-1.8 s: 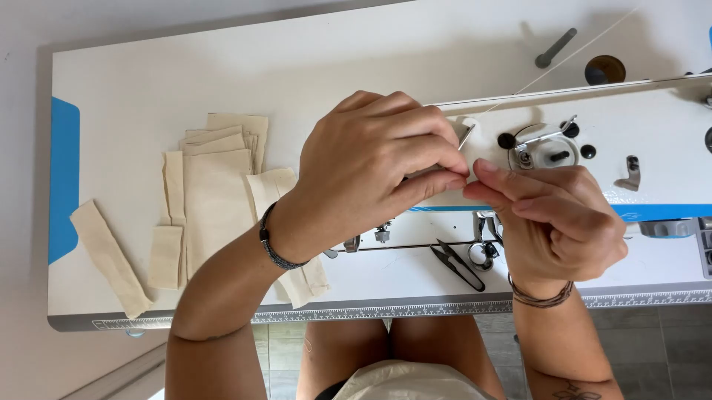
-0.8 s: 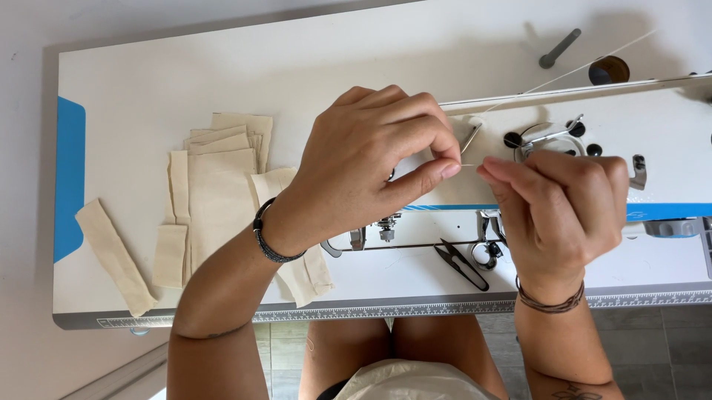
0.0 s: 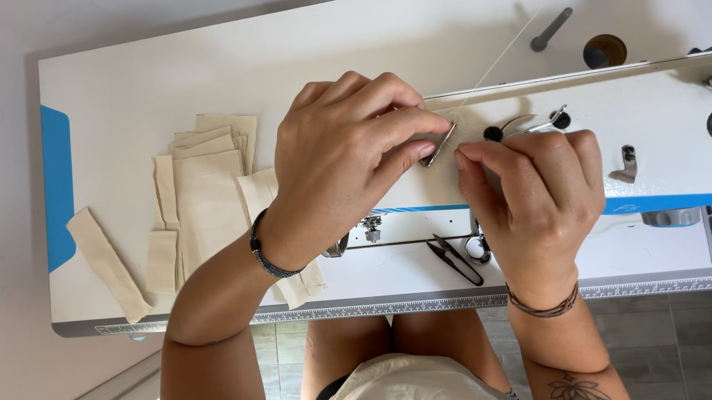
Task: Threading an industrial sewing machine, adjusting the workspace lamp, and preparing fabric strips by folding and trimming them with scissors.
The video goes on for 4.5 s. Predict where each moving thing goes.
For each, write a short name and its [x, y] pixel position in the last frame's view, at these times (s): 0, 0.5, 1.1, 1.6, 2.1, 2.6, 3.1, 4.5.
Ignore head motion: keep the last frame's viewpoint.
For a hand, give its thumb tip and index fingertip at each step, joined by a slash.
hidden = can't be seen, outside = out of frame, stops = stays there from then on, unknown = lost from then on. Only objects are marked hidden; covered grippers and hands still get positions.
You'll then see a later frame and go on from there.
white sewing thread: [454, 147] [448, 145] [406, 151] [438, 136] [439, 136] [434, 155] [415, 236] [373, 215]
left hand: [434, 134]/[439, 132] [428, 122]/[429, 143] [374, 156]/[388, 147] [415, 138]/[424, 134] [422, 133]/[433, 129] [426, 149]/[446, 118] [359, 253]/[360, 238] [356, 223]/[360, 216]
right hand: [476, 135]/[471, 152] [453, 139]/[461, 147] [475, 220]/[499, 218] [465, 219]/[483, 218] [459, 202]/[478, 192] [448, 156]/[455, 161] [450, 367]/[465, 383] [388, 223]/[415, 235]

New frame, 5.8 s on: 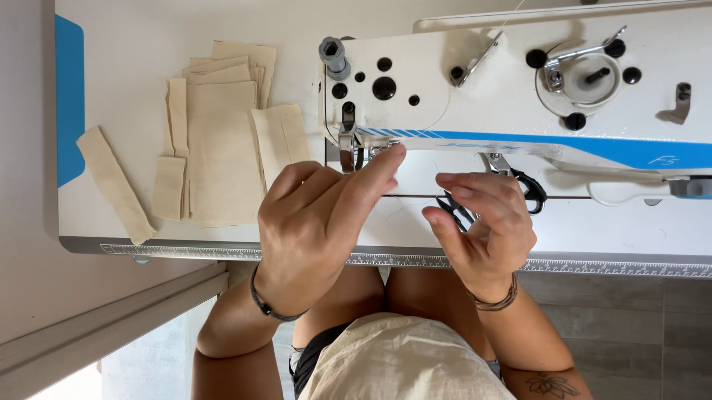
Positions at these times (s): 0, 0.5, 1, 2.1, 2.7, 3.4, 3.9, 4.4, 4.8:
white sewing thread: [407, 167] [399, 226] [403, 207] [393, 150] [399, 181] [397, 163] [410, 152] stops
left hand: [391, 173]/[394, 153] [401, 235]/[394, 184] [388, 214]/[385, 212] [379, 139]/[376, 158] [376, 201]/[380, 195] [369, 127]/[371, 162] [402, 112]/[376, 91] [402, 130]/[374, 103] [391, 133]/[378, 105]
right hand: [428, 211]/[457, 197] [408, 234]/[404, 222] [425, 212]/[423, 207] [426, 172]/[428, 170] [405, 209]/[417, 183] [415, 173]/[423, 167] [422, 164]/[434, 155] stops

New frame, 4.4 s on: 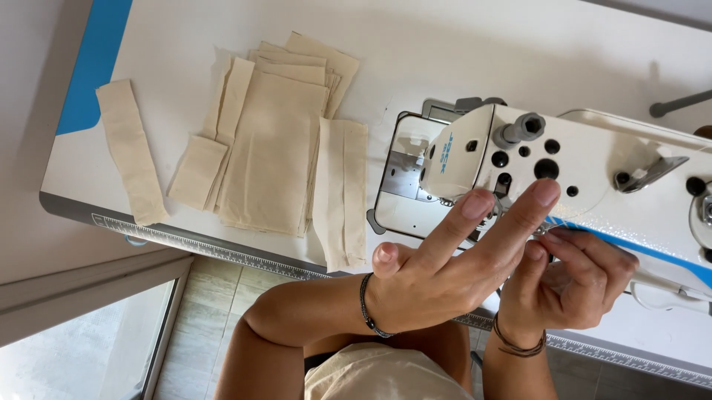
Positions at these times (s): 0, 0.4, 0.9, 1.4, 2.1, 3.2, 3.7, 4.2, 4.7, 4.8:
white sewing thread: [538, 231] [542, 227] [543, 226] [541, 226] [542, 226] [545, 226] [536, 228] [510, 281] [479, 282] [481, 282]
left hand: [544, 207]/[555, 183] [534, 207]/[547, 182] [543, 206]/[554, 182] [541, 202]/[556, 182] [542, 205]/[555, 185] [533, 197]/[559, 174] [527, 232]/[533, 213] [505, 296]/[516, 273] [473, 310]/[473, 307] [467, 306]/[466, 304]
right hand: [544, 242]/[551, 238] [545, 239]/[551, 234] [544, 238]/[551, 231] [543, 237]/[551, 231] [543, 237]/[551, 230] [551, 229]/[546, 229] [567, 225]/[540, 232] [500, 291]/[504, 300] [534, 296]/[529, 266] [528, 264]/[527, 246]

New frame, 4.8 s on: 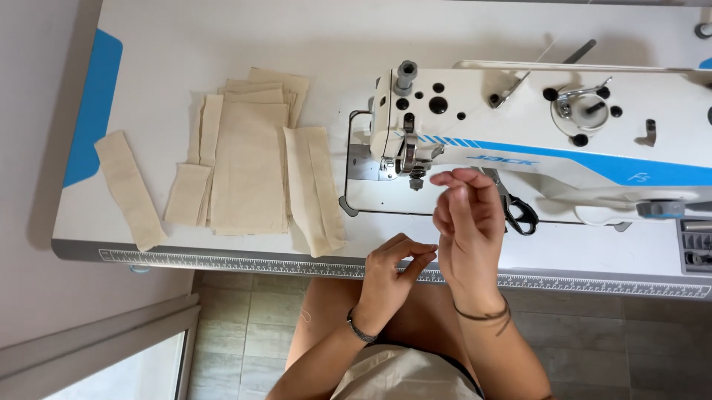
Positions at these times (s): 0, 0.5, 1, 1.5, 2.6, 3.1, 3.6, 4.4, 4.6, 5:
white sewing thread: [435, 222] [409, 161] [416, 162] [412, 161] [414, 188] [409, 181] [429, 173] [385, 171] [384, 205] [361, 226]
left hand: [435, 253]/[433, 251] [400, 162]/[406, 154] [399, 158]/[403, 156] [398, 158]/[399, 156] [414, 183]/[415, 186] [408, 181]/[411, 182] [430, 182]/[429, 172] [380, 175]/[386, 175] [373, 204]/[377, 208] [354, 228]/[354, 227]
right hand: [459, 190]/[456, 177] [433, 176]/[418, 164] [440, 174]/[424, 166] [444, 173]/[422, 166] [424, 212]/[415, 197] [411, 220]/[410, 208] [410, 223]/[411, 219] [415, 221]/[413, 213] [410, 230]/[412, 221] [362, 226]/[364, 224]

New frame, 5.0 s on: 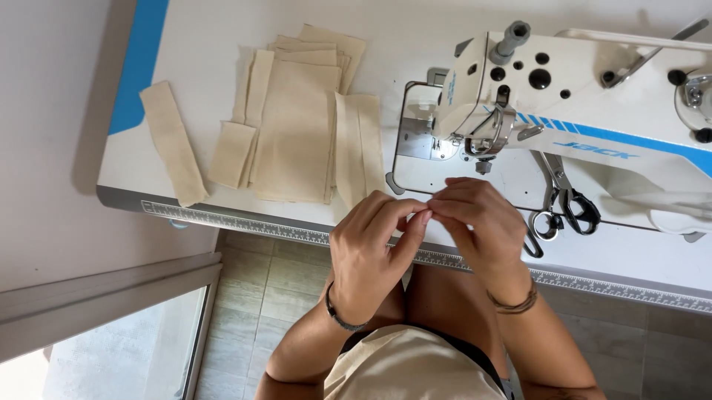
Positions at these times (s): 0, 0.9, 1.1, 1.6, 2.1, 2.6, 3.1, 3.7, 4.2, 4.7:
white sewing thread: [429, 207] [521, 156] [520, 163] [487, 128] [477, 130] [479, 131] [473, 132] [437, 133] [392, 183] [416, 182]
left hand: [425, 208]/[426, 207] [478, 128]/[490, 116] [480, 128]/[488, 117] [475, 127]/[473, 120] [467, 128]/[465, 123] [472, 131]/[468, 123] [474, 133]/[469, 125] [384, 137]/[376, 134] [331, 194]/[338, 195] [367, 220]/[371, 221]
right hand: [427, 207]/[430, 204] [565, 188]/[567, 191] [553, 179]/[554, 188] [493, 127]/[496, 145] [481, 127]/[484, 143] [479, 127]/[483, 141] [475, 128]/[481, 145] [513, 240]/[525, 231] [442, 162]/[418, 153] [447, 147]/[429, 151]

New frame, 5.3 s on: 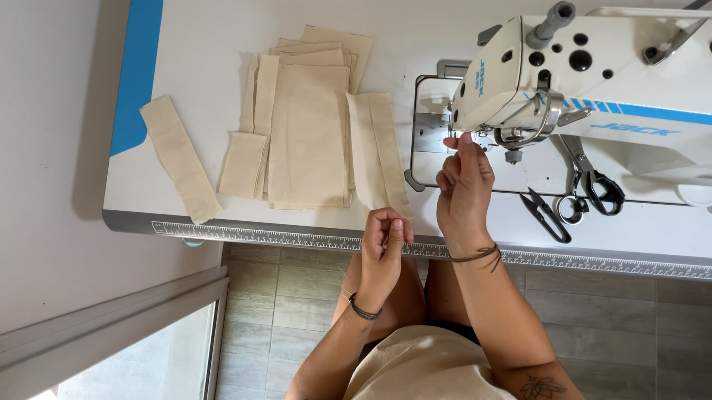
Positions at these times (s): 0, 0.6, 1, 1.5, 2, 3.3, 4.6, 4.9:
white sewing thread: [434, 178] [443, 173] [461, 179] [445, 178] [473, 167] [499, 274] [524, 301] [505, 291]
black thread snips: [545, 216] [545, 216] [545, 216] [545, 216] [545, 216] [594, 240] [540, 351] [529, 345]
left hand: [397, 219]/[402, 220] [416, 214]/[421, 215] [431, 209]/[432, 205] [424, 212]/[426, 210] [472, 171]/[467, 159] [505, 292]/[509, 292] [541, 325]/[545, 323] [524, 310]/[528, 307]
right hand: [468, 135]/[448, 142] [472, 139]/[456, 144] [493, 143]/[474, 148] [463, 138]/[448, 145] [463, 175]/[452, 183] [592, 265]/[595, 256] [555, 359]/[526, 352] [541, 353]/[515, 348]

